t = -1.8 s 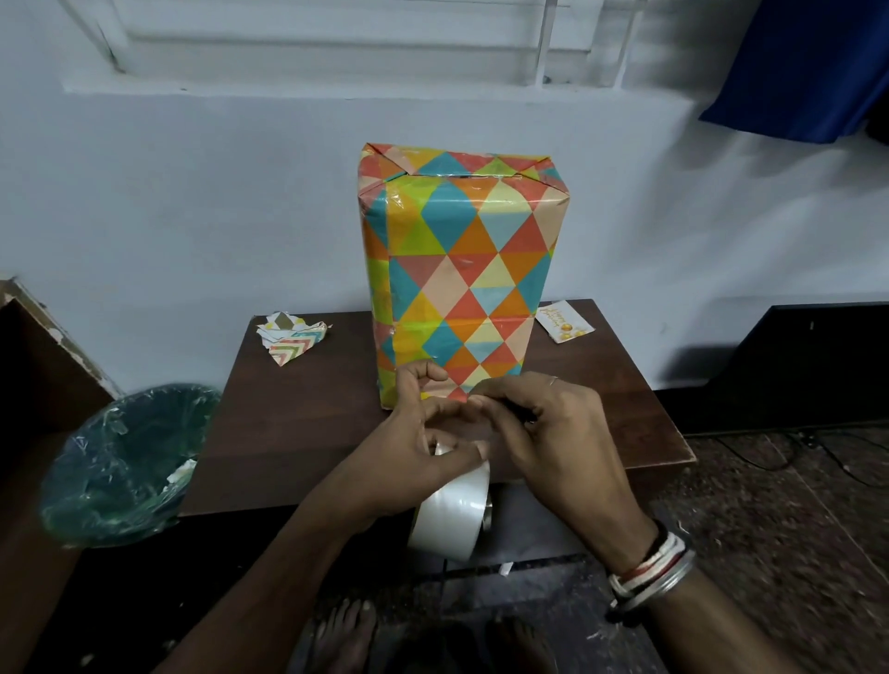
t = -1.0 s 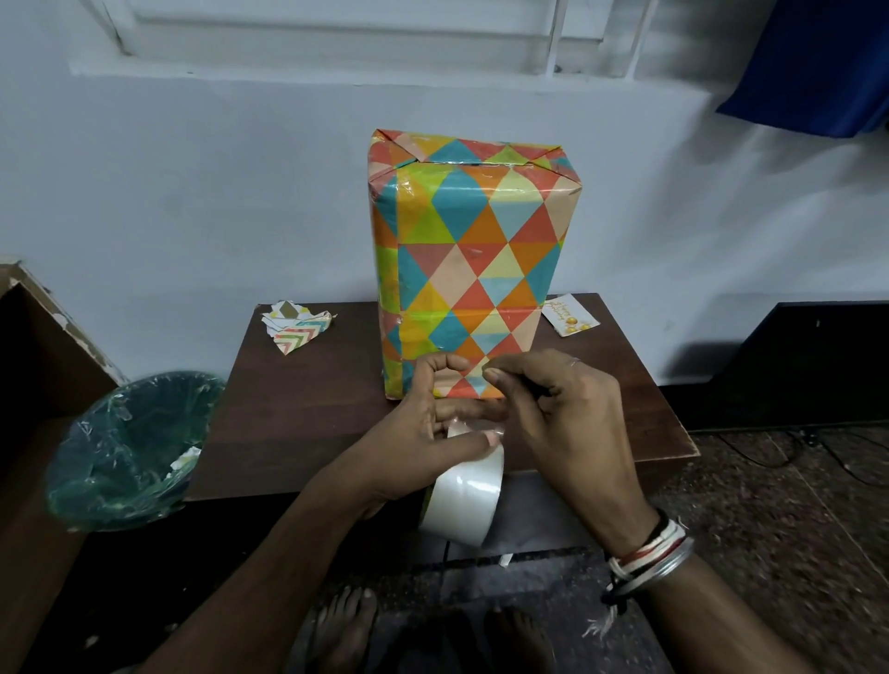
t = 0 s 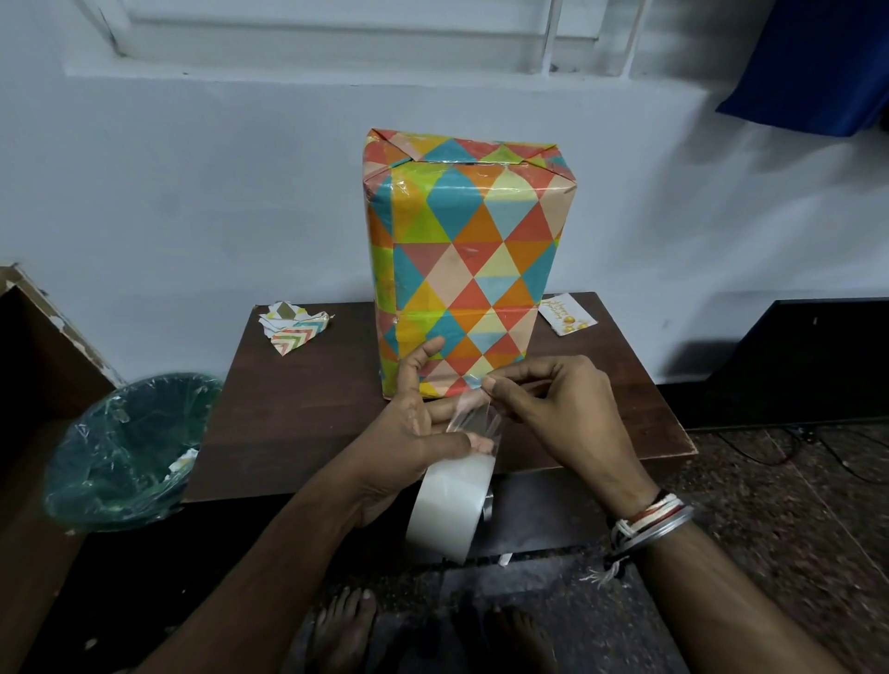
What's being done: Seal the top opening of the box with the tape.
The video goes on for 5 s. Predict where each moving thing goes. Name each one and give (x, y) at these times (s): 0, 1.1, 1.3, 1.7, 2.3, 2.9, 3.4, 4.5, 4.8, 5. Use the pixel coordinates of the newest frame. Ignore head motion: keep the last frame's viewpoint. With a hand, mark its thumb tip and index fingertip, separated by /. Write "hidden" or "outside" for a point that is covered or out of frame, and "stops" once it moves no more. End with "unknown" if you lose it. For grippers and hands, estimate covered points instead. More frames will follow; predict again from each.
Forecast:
roll of clear tape: (450, 506) (427, 494) (427, 495) (420, 491) (412, 501) (414, 517) (413, 519) (415, 517) (414, 517) (410, 528)
yellow-handled scissors: hidden (551, 424) (555, 424) (544, 439) (534, 462) (532, 460) (534, 459) (520, 451) (512, 449) (510, 443)
left hand: (484, 458)/(452, 344) (455, 428)/(445, 347) (455, 427)/(447, 347) (447, 407)/(464, 362) (462, 435)/(473, 372) (469, 454)/(486, 389) (470, 454)/(486, 388) (469, 453)/(488, 386) (466, 452)/(484, 382) (468, 462)/(488, 385)
right hand: (487, 382)/(493, 379) (569, 425)/(566, 419) (563, 431)/(574, 417) (526, 458)/(548, 440) (522, 477)/(521, 496) (520, 476)/(520, 494) (523, 473)/(514, 487) (513, 464)/(503, 472) (504, 466)/(499, 471) (503, 455)/(502, 472)

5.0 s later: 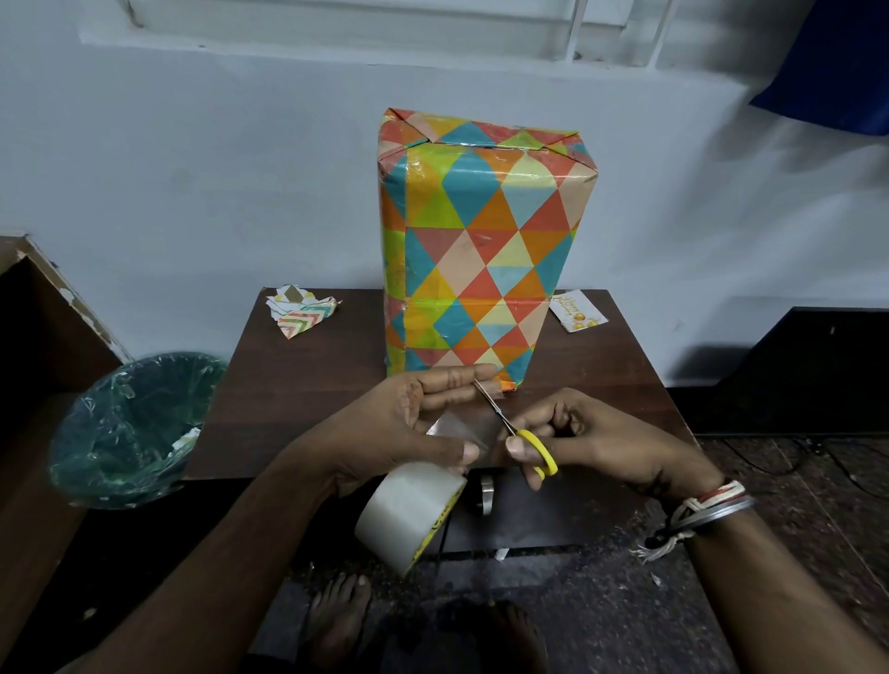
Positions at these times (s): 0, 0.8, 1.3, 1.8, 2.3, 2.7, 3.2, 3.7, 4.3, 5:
roll of clear tape: (410, 517) (408, 495) (408, 497) (413, 495) (418, 493) (410, 420) (398, 292) (406, 272) (411, 305) (411, 344)
yellow-handled scissors: (518, 435) (569, 416) (577, 415) stops
small piece of clear tape: (485, 388) (466, 364) (468, 364) (478, 369) (494, 345) (520, 202) (427, 99) (422, 125) (425, 137) hidden
left hand: (471, 454)/(496, 377) (462, 433)/(473, 345) (462, 441)/(471, 330) (467, 443)/(473, 328) (474, 437)/(476, 319) (467, 339)/(442, 206) (446, 219)/(369, 47) (458, 194)/outside (457, 229)/(386, 31) (452, 256)/(370, 126)
right hand: (507, 448)/(505, 466) (550, 437)/(586, 425) (536, 375)/(537, 385) (486, 354)/(481, 368) (504, 337)/(506, 345) (533, 197)/(531, 206) (447, 88)/(446, 97) (440, 112)/(442, 132) (417, 129)/(459, 122) (450, 130)/(459, 132)

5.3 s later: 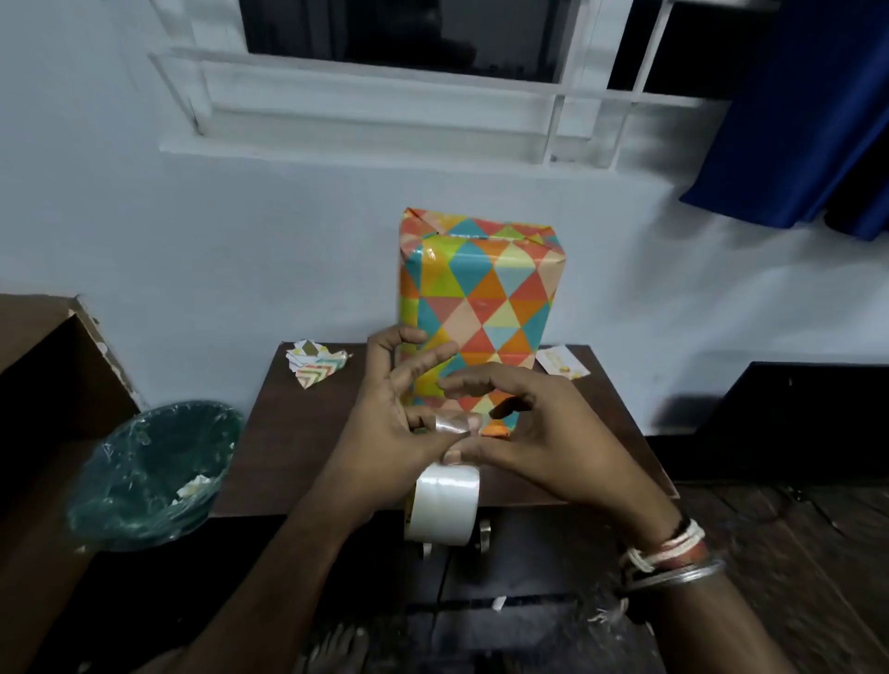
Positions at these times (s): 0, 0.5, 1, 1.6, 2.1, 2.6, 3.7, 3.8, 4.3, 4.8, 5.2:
roll of clear tape: (443, 503) (463, 532) (479, 526) (468, 536) (466, 532) (452, 529) (439, 543) (439, 543) (441, 538) (439, 544) (440, 546)
yellow-handled scissors: hidden hidden hidden hidden (561, 453) (562, 456) (534, 500) stops
left hand: (473, 431)/(428, 350) (495, 469)/(481, 403) (500, 471)/(490, 410) (495, 481)/(480, 389) (483, 474)/(479, 422) (485, 470)/(494, 425) (483, 491)/(501, 439) (482, 491)/(500, 438) (481, 486)/(499, 434) (482, 494)/(501, 439) (480, 497)/(502, 441)
right hand: (452, 445)/(448, 394) (482, 430)/(483, 441) (493, 419)/(497, 421) (490, 425)/(500, 425) (567, 458)/(571, 451) (571, 463)/(585, 451) (532, 508)/(520, 536) (531, 507)/(519, 533) (529, 500)/(513, 531) (528, 514)/(516, 529) (522, 511)/(510, 523)

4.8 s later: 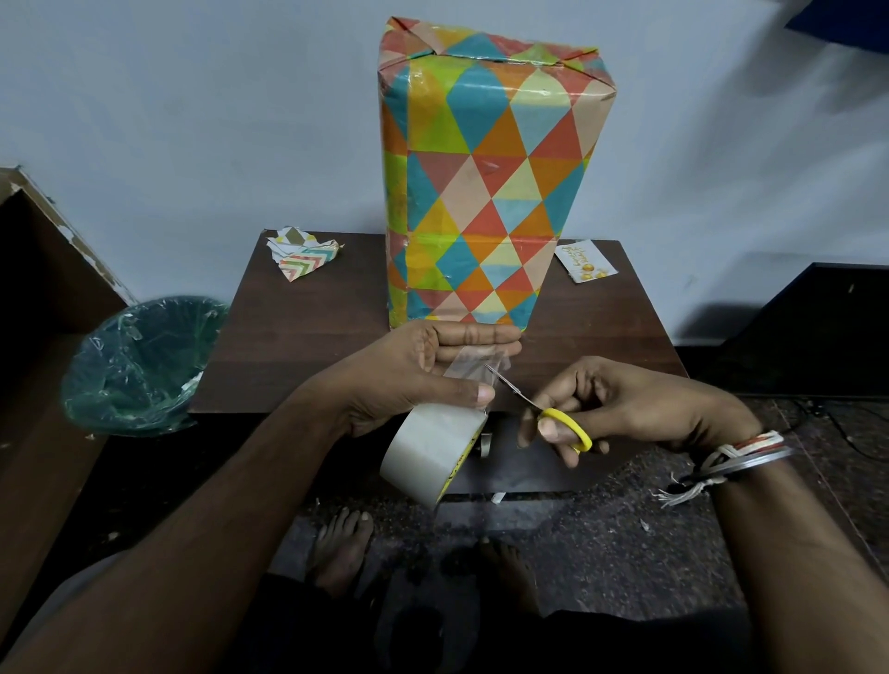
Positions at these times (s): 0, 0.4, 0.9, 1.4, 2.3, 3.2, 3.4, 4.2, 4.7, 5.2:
roll of clear tape: (432, 453) (433, 455) (436, 448) (438, 436) (455, 428) (447, 267) (434, 245) (478, 261) (474, 275) (460, 269)
yellow-handled scissors: (543, 413) (537, 410) (537, 395) (575, 372) hidden (590, 352) stops
small piece of clear tape: hidden hidden (493, 337) (486, 308) (487, 290) (578, 7) (547, 8) (501, 40) (506, 51) hidden
left hand: (483, 402)/(509, 342) (481, 405)/(510, 345) (481, 398)/(504, 319) (480, 384)/(496, 300) (501, 371)/(510, 244) (501, 165)/outside (495, 146)/outside (530, 168)/outside (529, 185)/outside (490, 183)/(438, 41)
right hand: (535, 427)/(520, 441) (529, 422)/(514, 435) (531, 414)/(510, 397) (571, 389)/(593, 382) (504, 282)/(540, 260) outside outside (498, 44)/outside (501, 43)/outside outside

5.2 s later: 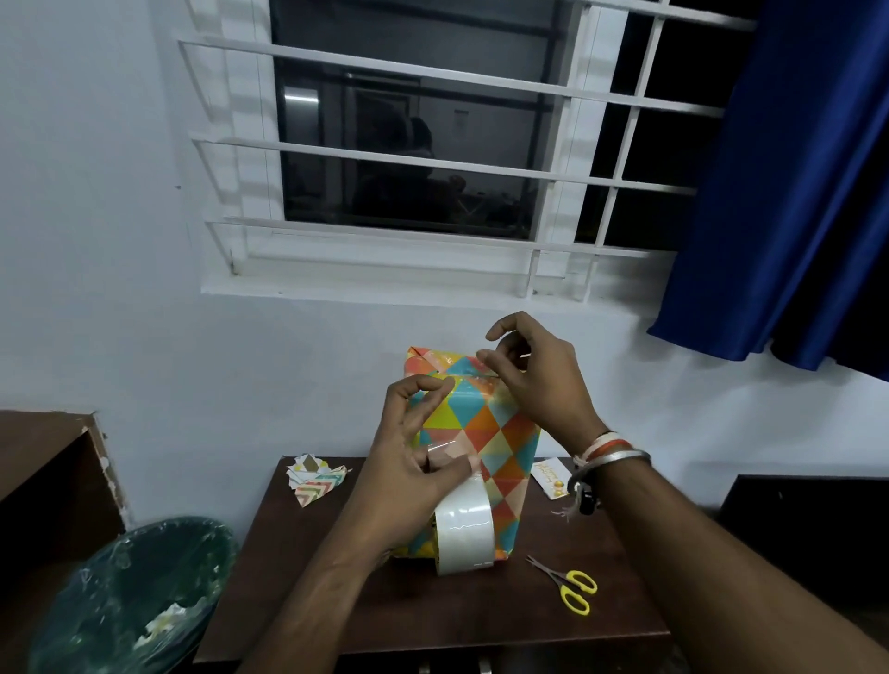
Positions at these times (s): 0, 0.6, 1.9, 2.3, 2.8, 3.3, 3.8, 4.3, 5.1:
roll of clear tape: (463, 525) (465, 655) (469, 666) (453, 659) (449, 654) (451, 656) (446, 654) (435, 656) outside
yellow-handled scissors: (565, 582) hidden hidden (559, 580) (564, 579) (556, 587) (539, 593) (545, 623) (536, 627)
left hand: (478, 465)/(446, 393) (487, 588)/(460, 507) (490, 605)/(467, 501) (473, 595)/(465, 512) (471, 583)/(461, 507) (476, 589)/(469, 513) (475, 584)/(473, 514) (475, 588)/(476, 514) (482, 608)/(492, 528)
right hand: (483, 354)/(492, 343) (468, 568)/(464, 556) (491, 540)/(492, 537) (561, 578)/(565, 569) (570, 590)/(587, 580) (560, 594)/(578, 584) (519, 612)/(537, 612) (532, 634)/(537, 657) (529, 641)/(524, 656)

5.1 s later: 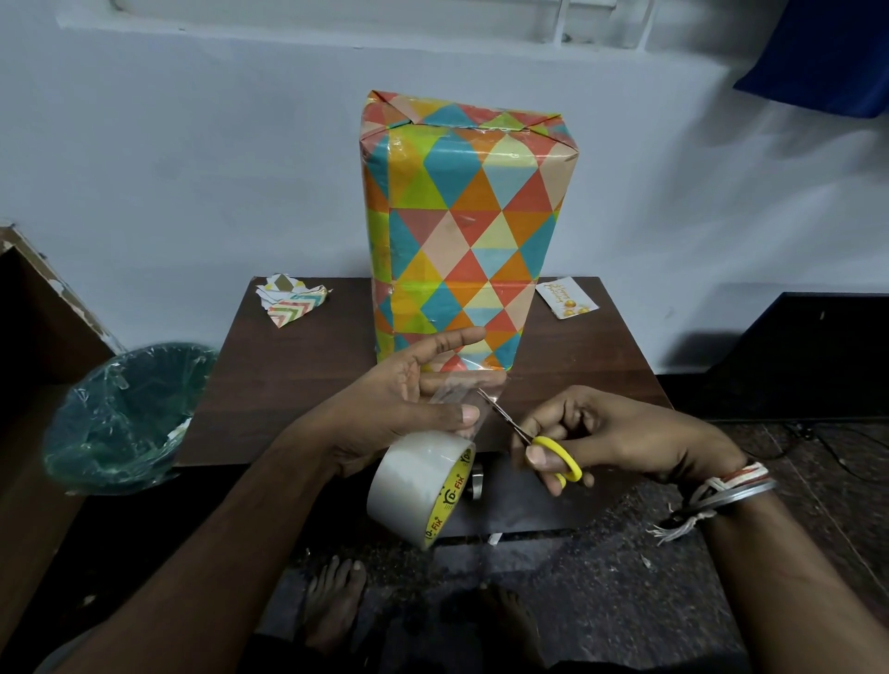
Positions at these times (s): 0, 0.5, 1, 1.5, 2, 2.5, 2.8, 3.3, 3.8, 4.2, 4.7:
roll of clear tape: (421, 488) (422, 492) (422, 494) (420, 496) (421, 497) (426, 509) (427, 492) (426, 485) (425, 484) (427, 491) (417, 429)
yellow-handled scissors: (532, 441) (529, 438) (524, 436) (516, 432) (512, 429) (507, 422) (524, 415) (555, 394) (559, 394) (564, 393) (575, 392)
small piece of clear tape: hidden hidden hidden hidden hidden (484, 384) (478, 371) (473, 358) (470, 353) (480, 357) (564, 153)
left hand: (469, 422)/(487, 341) (473, 424)/(488, 341) (473, 430)/(492, 345) (473, 429)/(490, 346) (473, 431)/(490, 347) (476, 445)/(497, 356) (468, 432)/(481, 336) (466, 425)/(470, 318) (466, 431)/(472, 318) (481, 433)/(489, 307) (476, 345)/(459, 190)
right hand: (523, 454)/(516, 468) (520, 446)/(510, 466) (513, 445)/(503, 462) (508, 443)/(499, 460) (502, 438)/(496, 458) (498, 434)/(505, 453) (514, 430)/(496, 433) (564, 402)/(576, 399) (469, 352)/(461, 328) (484, 349)/(482, 350) (593, 148)/(586, 123)

